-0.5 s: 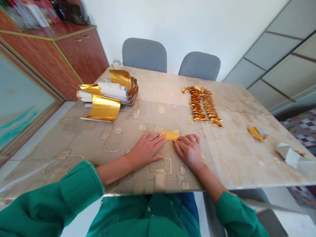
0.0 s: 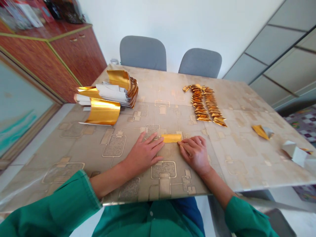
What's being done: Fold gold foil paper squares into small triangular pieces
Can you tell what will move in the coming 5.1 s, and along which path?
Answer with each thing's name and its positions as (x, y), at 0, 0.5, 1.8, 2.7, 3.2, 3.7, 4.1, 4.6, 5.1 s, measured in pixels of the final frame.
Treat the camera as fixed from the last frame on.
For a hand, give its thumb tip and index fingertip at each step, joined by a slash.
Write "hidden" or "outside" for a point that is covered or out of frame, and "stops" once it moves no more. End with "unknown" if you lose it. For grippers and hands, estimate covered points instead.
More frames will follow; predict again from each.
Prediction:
left hand: (163, 157)/(164, 144) (164, 156)/(164, 145) (162, 148)/(164, 145) (164, 139)/(167, 132) (164, 146)/(163, 145) (166, 146)/(165, 147) (165, 144)/(163, 145) (163, 142)/(161, 144) (163, 142)/(161, 143)
right hand: (180, 145)/(178, 145) (175, 150)/(171, 144) (179, 139)/(178, 141) (176, 138)/(174, 135) (176, 147)/(176, 147) (177, 145)/(175, 145) (176, 141)/(177, 144) stops

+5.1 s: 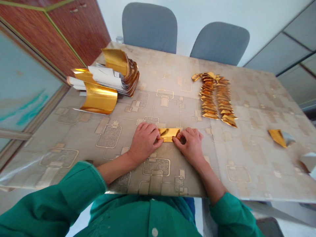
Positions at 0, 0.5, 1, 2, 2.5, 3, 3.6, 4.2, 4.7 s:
left hand: (160, 137)/(158, 139) (169, 151)/(174, 144) (168, 158)/(172, 143) (160, 157)/(163, 143) (160, 157)/(162, 144) (162, 157)/(164, 143) (161, 154)/(165, 142) (160, 141)/(163, 136) (160, 142)/(160, 143)
right hand: (175, 136)/(178, 140) (175, 136)/(179, 140) (177, 136)/(179, 135) (175, 138)/(173, 137) (173, 138)/(173, 137) (174, 136)/(174, 138) (171, 137)/(174, 139) (178, 130)/(177, 134) (172, 135)/(173, 131)

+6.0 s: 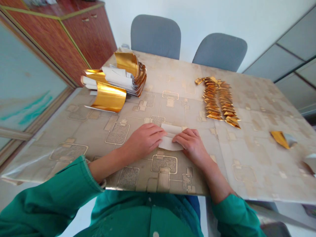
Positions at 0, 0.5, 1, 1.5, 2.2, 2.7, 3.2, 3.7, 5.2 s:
gold foil paper square with white back: (170, 137) (170, 138) (168, 136) (165, 133) (165, 133) (168, 135) (168, 135) (170, 134) (171, 134)
left hand: (162, 140)/(166, 136) (163, 147)/(168, 143) (159, 144)/(163, 142) (160, 146)/(164, 142) (165, 149)/(171, 143) (155, 132)/(163, 126) (158, 132)/(162, 120) (161, 134)/(163, 127) (163, 152)/(170, 140)
right hand: (180, 140)/(173, 142) (179, 143)/(168, 139) (186, 138)/(176, 136) (180, 138)/(171, 132) (172, 139)/(170, 134) (172, 140)/(173, 132) (172, 141)/(173, 131) (171, 141)/(173, 132) (175, 139)/(172, 131)

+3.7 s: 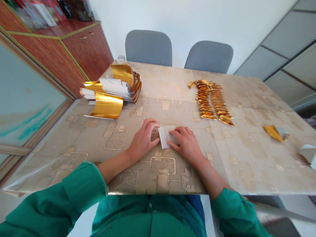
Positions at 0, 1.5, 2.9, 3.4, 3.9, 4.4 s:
left hand: (158, 137)/(159, 129) (161, 155)/(167, 142) (160, 147)/(168, 137) (156, 156)/(167, 148) (155, 153)/(165, 142) (158, 140)/(164, 137)

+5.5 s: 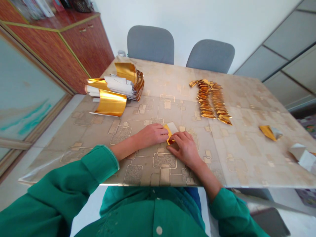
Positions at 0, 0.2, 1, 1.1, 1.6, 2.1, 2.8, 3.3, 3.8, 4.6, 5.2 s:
left hand: (166, 139)/(165, 139) (166, 138)/(164, 139) (168, 135)/(165, 137) (168, 136)/(166, 137) (168, 136)/(164, 135) (168, 135)/(166, 135) (166, 145)/(171, 141) (156, 139)/(163, 137) (169, 139)/(169, 139) (164, 139)/(167, 138) (165, 144)/(170, 140)
right hand: (169, 146)/(170, 142) (170, 143)/(170, 142) (174, 138)/(176, 142) (174, 137)/(177, 142) (174, 138)/(177, 142) (174, 140)/(172, 137) (174, 140)/(173, 136) (175, 140)/(172, 136) (174, 139)/(172, 136) (175, 139)/(173, 139) (171, 133)/(173, 135)

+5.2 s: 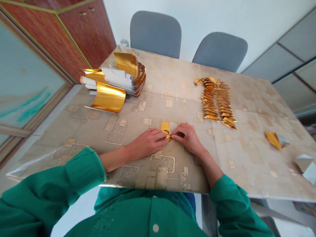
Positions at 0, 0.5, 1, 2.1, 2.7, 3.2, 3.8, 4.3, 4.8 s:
left hand: (164, 145)/(169, 141) (164, 145)/(170, 141) (163, 146)/(170, 141) (163, 145)/(167, 140) (163, 137)/(163, 134) (160, 134)/(163, 134) (165, 132)/(164, 130) (165, 133)/(165, 130) (167, 143)/(166, 134)
right hand: (171, 134)/(173, 136) (171, 134)/(173, 136) (172, 134)/(173, 132) (180, 133)/(174, 133) (174, 137)/(171, 138) (172, 136)/(168, 132) (172, 137)/(168, 137) (175, 136)/(168, 136) (169, 140)/(165, 137)

